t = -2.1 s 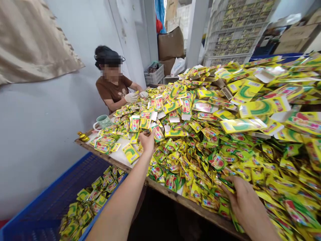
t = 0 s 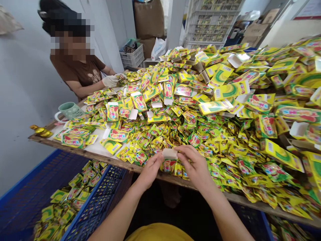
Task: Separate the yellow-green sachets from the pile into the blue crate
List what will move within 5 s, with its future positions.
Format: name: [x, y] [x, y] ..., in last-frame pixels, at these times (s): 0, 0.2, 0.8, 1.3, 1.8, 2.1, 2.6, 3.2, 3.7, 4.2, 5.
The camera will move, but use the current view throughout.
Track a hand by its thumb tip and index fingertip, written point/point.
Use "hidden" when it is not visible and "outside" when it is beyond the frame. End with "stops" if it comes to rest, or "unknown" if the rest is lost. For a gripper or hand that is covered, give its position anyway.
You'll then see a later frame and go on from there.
small yellow-green carton: [117, 135] [117, 135] [117, 135] [117, 135] [117, 135] [117, 135] [117, 135] [168, 159] [176, 156] [176, 163] [178, 165]
yellow-green sachet: hidden hidden hidden [216, 170] [221, 162] [186, 165] [177, 159] [197, 148] [184, 155] [180, 159] hidden
right hand: [177, 156]/[173, 152] [172, 161]/[172, 161] [170, 155]/[169, 154] [214, 176]/[204, 161] [213, 162]/[212, 159] [186, 167]/[183, 157] [172, 161]/[174, 157] [189, 152]/[191, 146] [187, 158]/[179, 156] [185, 162]/[180, 161] [180, 167]/[178, 170]

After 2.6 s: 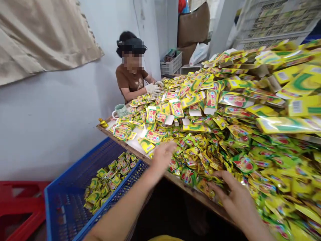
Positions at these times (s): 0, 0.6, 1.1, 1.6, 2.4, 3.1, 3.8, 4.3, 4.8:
small yellow-green carton: [153, 137] [207, 177] [217, 178] [215, 185] [217, 188] [217, 189] [217, 192] [220, 191] [212, 186]
yellow-green sachet: [216, 181] [253, 178] [229, 180] [222, 183] hidden hidden hidden hidden hidden
left hand: [172, 147]/[174, 147] [204, 170]/[204, 172] [213, 187]/[225, 184] [224, 195]/[219, 195] [222, 198]/[220, 193] [214, 180]/[216, 175] [213, 192]/[219, 182] [216, 190]/[223, 186] [208, 181]/[214, 174]
right hand: [210, 182]/[212, 178] [239, 178]/[241, 172] [234, 185]/[221, 178] [231, 189]/[223, 186] [222, 192]/[219, 195] [227, 184]/[220, 178] [227, 195]/[222, 186] [230, 190]/[226, 188] [259, 197]/[246, 186]

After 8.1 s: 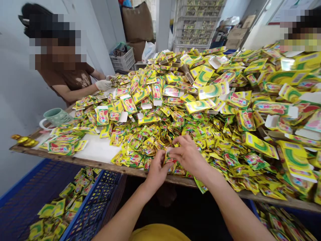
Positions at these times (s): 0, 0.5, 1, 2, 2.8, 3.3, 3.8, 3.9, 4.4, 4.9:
small yellow-green carton: [168, 158] [170, 165] [167, 162] [168, 163] [172, 165] [124, 154] hidden hidden hidden hidden
yellow-green sachet: hidden hidden hidden hidden hidden hidden [184, 142] [176, 147] [187, 150] [179, 149]
left hand: [174, 161]/[170, 157] [169, 160]/[170, 158] [167, 155]/[168, 151] [167, 159]/[168, 156] [169, 165]/[174, 161] [136, 150]/[133, 142] unknown
right hand: [171, 154]/[171, 157] [174, 159]/[172, 156] [169, 155]/[170, 153] [169, 157]/[170, 158] [180, 168]/[173, 161] [204, 179]/[197, 174] [180, 145]/[186, 147] [174, 148]/[180, 150] [186, 149]/[189, 149] [178, 151]/[178, 145]

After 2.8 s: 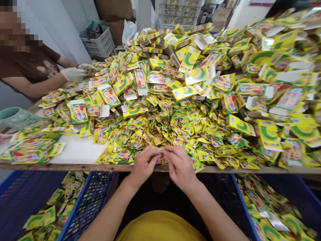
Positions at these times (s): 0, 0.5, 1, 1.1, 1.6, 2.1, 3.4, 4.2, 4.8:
small yellow-green carton: [161, 157] [106, 152] hidden hidden hidden hidden hidden hidden hidden
small yellow-green carton: [109, 96] [109, 96] [109, 96] [109, 96] [109, 96] [109, 96] [112, 91] [155, 153] [150, 152]
yellow-green sachet: hidden hidden [173, 131] [166, 137] [176, 138] [169, 139] [173, 151] [160, 148] hidden
left hand: [160, 156]/[164, 151] [122, 146]/[118, 138] unknown
right hand: [171, 158]/[163, 152] [194, 164]/[187, 160] [170, 134]/[176, 136] [164, 138]/[170, 140] [175, 138]/[179, 138] [168, 141]/[167, 134] [170, 152]/[170, 148] [168, 152]/[162, 156] [151, 158]/[153, 159]

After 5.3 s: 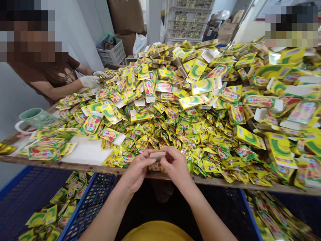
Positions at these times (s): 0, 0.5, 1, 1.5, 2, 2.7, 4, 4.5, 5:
small yellow-green carton: [110, 135] [110, 135] [110, 135] [110, 135] [110, 135] [110, 135] [165, 156] [162, 159] [166, 164]
yellow-green sachet: hidden hidden hidden [211, 139] [221, 142] [178, 160] [173, 150] hidden hidden
left hand: [156, 160]/[159, 152] [153, 151]/[153, 146] [153, 159]/[155, 152] unknown
right hand: [162, 158]/[158, 154] [156, 151]/[155, 151] [161, 158]/[155, 156] [203, 139]/[207, 131] [216, 142]/[218, 135] [181, 163]/[187, 160] [173, 150]/[169, 147] [165, 161]/[165, 164] [175, 159]/[173, 154]

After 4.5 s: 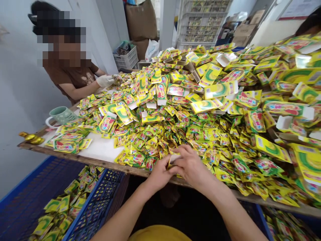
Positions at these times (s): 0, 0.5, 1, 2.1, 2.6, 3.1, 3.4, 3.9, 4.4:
small yellow-green carton: [173, 161] [176, 167] [179, 164] [177, 165] [146, 170] hidden hidden hidden hidden
yellow-green sachet: hidden hidden hidden hidden [245, 164] [213, 157] [196, 170] [190, 180] [189, 184]
left hand: [181, 169]/[181, 160] [175, 166]/[178, 163] [182, 161]/[181, 153] [175, 163]/[178, 160] [156, 166]/[160, 156] unknown
right hand: [175, 164]/[175, 167] [186, 163]/[184, 158] [181, 162]/[181, 162] [182, 163]/[178, 159] [240, 167]/[242, 163] [207, 161]/[207, 150] [195, 174]/[197, 167] [192, 178]/[192, 180] [190, 186]/[188, 184]

